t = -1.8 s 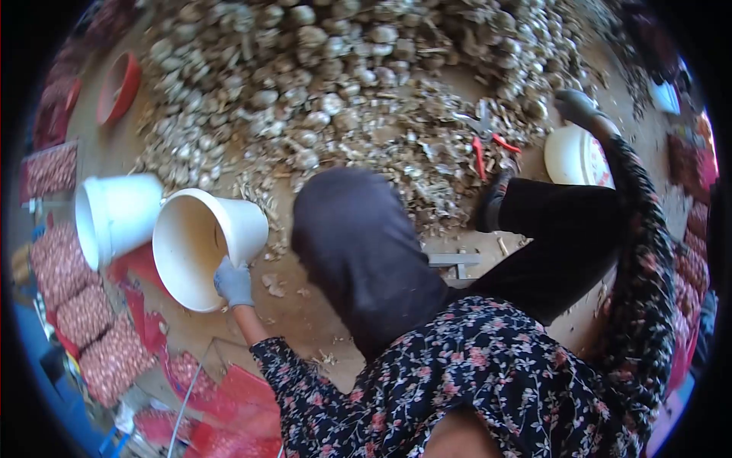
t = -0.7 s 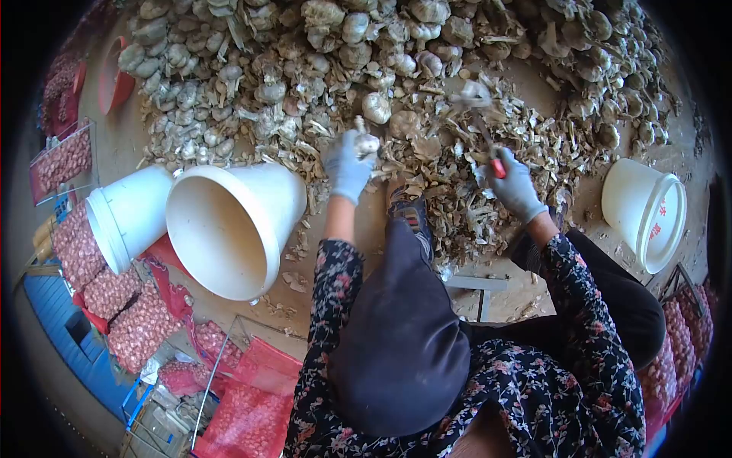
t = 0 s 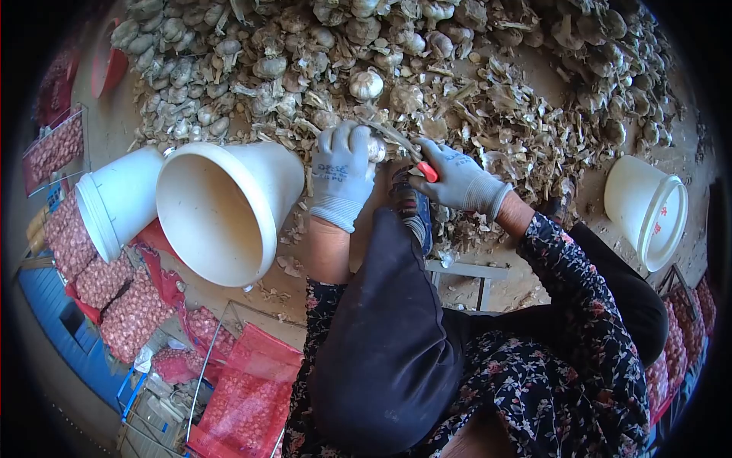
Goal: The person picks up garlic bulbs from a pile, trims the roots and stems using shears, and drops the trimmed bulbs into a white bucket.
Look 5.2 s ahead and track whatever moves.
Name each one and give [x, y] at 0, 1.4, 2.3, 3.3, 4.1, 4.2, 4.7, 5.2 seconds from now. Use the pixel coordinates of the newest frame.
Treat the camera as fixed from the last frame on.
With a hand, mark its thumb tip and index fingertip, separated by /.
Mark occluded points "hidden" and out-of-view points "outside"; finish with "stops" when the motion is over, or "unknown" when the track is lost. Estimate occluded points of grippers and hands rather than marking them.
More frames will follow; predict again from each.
red-handled shears: [412, 155] [456, 179] [476, 249] [450, 250] [471, 218] [470, 220] [436, 213] [465, 235]
garlic bulb: [372, 149] [366, 172] hidden [329, 248] hidden hidden hidden hidden
garlic bulb: hidden hidden hidden hidden hidden [321, 139] [368, 182] [391, 200]
left hand: [369, 159]/[363, 128] [385, 192]/[366, 151] unknown
right hand: [415, 181]/[422, 146] [471, 202]/[482, 168] [481, 273]/[495, 255] [451, 281]/[461, 259] [470, 242]/[478, 232] [468, 244]/[476, 234] [441, 240]/[454, 216] [464, 266]/[479, 244]

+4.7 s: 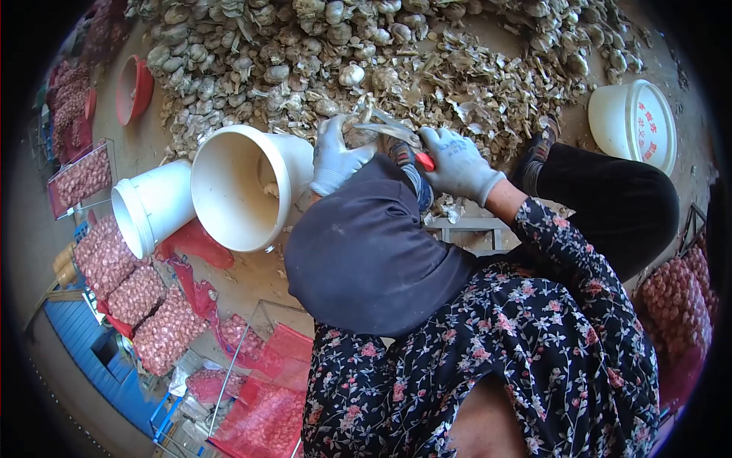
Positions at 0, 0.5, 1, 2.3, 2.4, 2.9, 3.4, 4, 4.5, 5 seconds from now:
red-handled shears: [412, 141] [438, 149] [431, 144] [452, 138] [452, 136] [447, 134] [431, 131] [438, 131] [448, 130] [433, 156]
garlic bulb: [356, 131] [363, 119] [369, 121] [245, 168] [237, 168] hidden hidden hidden hidden hidden
garlic bulb: [351, 76] [351, 76] [351, 76] [351, 76] [351, 76] [363, 73] [377, 99] [385, 116] [370, 102] [355, 124]
left hand: [369, 144]/[342, 115] [374, 152]/[362, 104] [380, 145]/[364, 99] [279, 147]/[237, 152] [247, 150]/[214, 159] [378, 79]/[356, 68] [410, 119]/[368, 84] [407, 126]/[376, 101] [389, 113]/[361, 89] [386, 123]/[382, 97]
right hand: [420, 160]/[427, 141] [443, 174]/[453, 155] [444, 170]/[447, 133] [457, 160]/[465, 153] [461, 160]/[467, 152] [457, 152]/[463, 141] [427, 155]/[453, 125] [437, 164]/[454, 152] [444, 153]/[452, 143] [434, 183]/[438, 165]

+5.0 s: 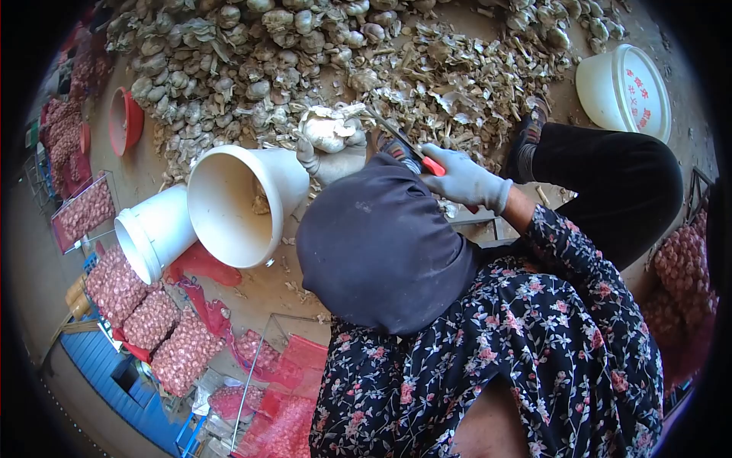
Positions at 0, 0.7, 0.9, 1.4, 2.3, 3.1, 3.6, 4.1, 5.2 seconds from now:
red-handled shears: [416, 152] [421, 134] [447, 128] [450, 133] [420, 129] [426, 110] [424, 132] [425, 149] [422, 146]
garlic bulb: [329, 131] [329, 129] [236, 189] hidden hidden hidden hidden hidden hidden
garlic bulb: [309, 113] [309, 113] [309, 113] [309, 113] [328, 108] [355, 100] [364, 119] [369, 133] [373, 133]
left hand: [359, 125]/[354, 100] [319, 133]/[320, 113] [235, 179]/[224, 168] [320, 133]/[302, 115] [343, 116]/[320, 95] [368, 119]/[339, 76] [373, 146]/[341, 95] [382, 135]/[352, 93] [384, 146]/[350, 101]
right hand: [420, 179]/[423, 160] [421, 158]/[431, 161] [440, 151]/[447, 159] [443, 151]/[449, 156] [424, 152]/[435, 139] [446, 136]/[450, 102] [434, 156]/[445, 126] [441, 173]/[448, 153] [432, 163]/[441, 148]

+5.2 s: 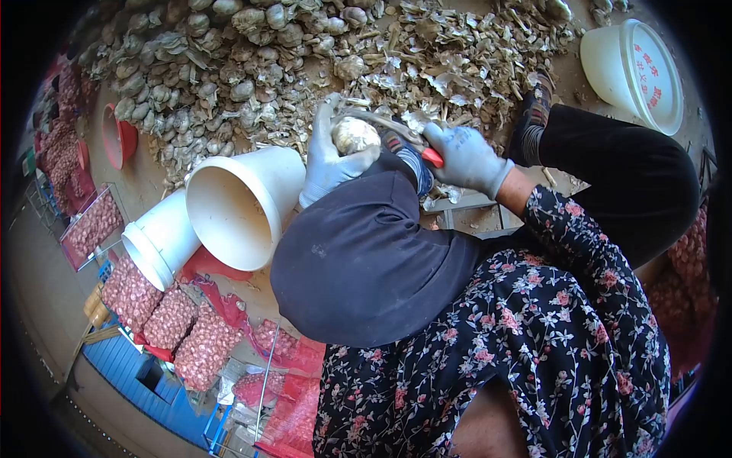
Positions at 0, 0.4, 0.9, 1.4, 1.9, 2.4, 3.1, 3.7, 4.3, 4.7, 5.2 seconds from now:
red-handled shears: [414, 140] [441, 118] [434, 122] [400, 105] [408, 118] [409, 131] [405, 108] [419, 96] [451, 39] [419, 67] [352, 54]
garlic bulb: [356, 136] [226, 173] hidden hidden hidden hidden hidden hidden hidden hidden hidden
garlic bulb: [350, 68] [350, 68] [321, 67] [345, 87] [342, 88] [331, 90] [337, 104] [341, 115] hidden hidden hidden
garlic bulb: hidden hidden hidden hidden hidden hidden hidden hidden hidden [238, 117] [286, 77]
left hand: [370, 147]/[330, 101] [239, 152]/[223, 155] [323, 65]/[317, 59] [349, 94]/[336, 84] [348, 100]/[342, 77] [345, 96]/[325, 83] [367, 116]/[323, 89] [366, 120]/[337, 97] [214, 153]/[197, 155] [245, 105]/[240, 120] [303, 74]/[291, 69]
right hand: [425, 157]/[435, 140] [444, 141]/[453, 138] [434, 139]/[446, 133] [401, 135]/[420, 114] [404, 150]/[418, 135] [402, 158]/[414, 149] [425, 128]/[426, 92] [432, 120]/[446, 105] [474, 49]/[480, 34] [442, 73]/[442, 60] [372, 64]/[371, 42]

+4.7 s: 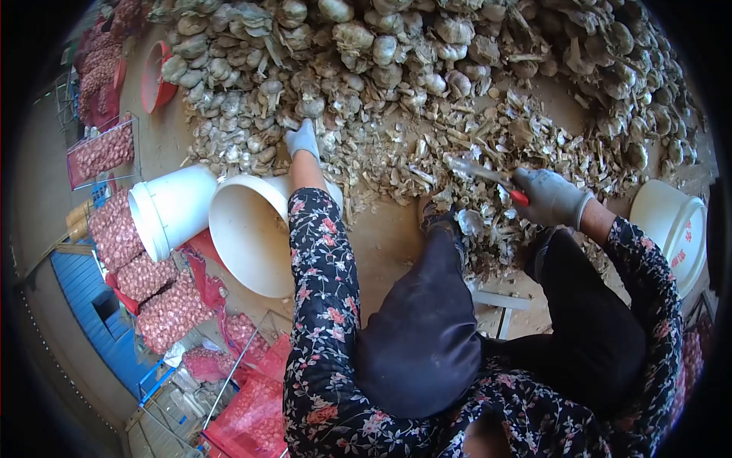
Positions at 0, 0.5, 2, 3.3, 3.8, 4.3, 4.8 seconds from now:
red-handled shears: [503, 182] [458, 158] [492, 183] [508, 205] [494, 209] [512, 202] [495, 180]
garlic bulb: [293, 127] [382, 147] [425, 168] [449, 189] [451, 211] hidden hidden
garlic bulb: [311, 105] [311, 105] [311, 105] [311, 105] [311, 105] [311, 105] [385, 150]
left hand: [306, 119]/[293, 130] [402, 156]/[389, 138] [446, 187]/[425, 145] [456, 212]/[458, 169] [445, 218]/[446, 188] [298, 121]/[274, 118] [399, 165]/[372, 127]
right hand: [521, 201]/[526, 186] [473, 179]/[482, 153] [506, 204]/[515, 176] [520, 222]/[525, 204] [507, 227]/[513, 211] [514, 219]/[522, 207] [501, 199]/[506, 181]

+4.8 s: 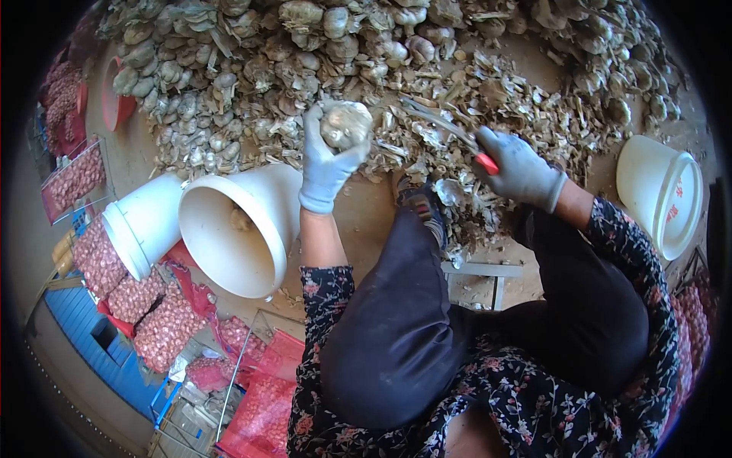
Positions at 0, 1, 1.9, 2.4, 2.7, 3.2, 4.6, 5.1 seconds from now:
red-handled shears: [470, 143] [484, 163] [463, 143] [485, 143] [487, 141] [456, 110] [473, 156] [492, 155]
garlic bulb: [345, 125] [423, 162] [397, 128] hidden hidden hidden hidden hidden
garlic bulb: hidden hidden hidden hidden [272, 94] [357, 104] [417, 137] [225, 236]
left hand: [362, 139]/[329, 103] [426, 186]/[408, 106] [357, 111]/[401, 109] [218, 146]/[216, 149] [269, 82]/[266, 83] [386, 131]/[348, 74] [392, 127]/[403, 109] [223, 208]/[211, 205]
right hand: [479, 163]/[482, 143] [493, 187]/[500, 168] [473, 161]/[481, 139] [488, 160]/[499, 149] [490, 162]/[500, 149] [475, 134]/[480, 97] [472, 187]/[479, 165] [490, 183]/[498, 185]

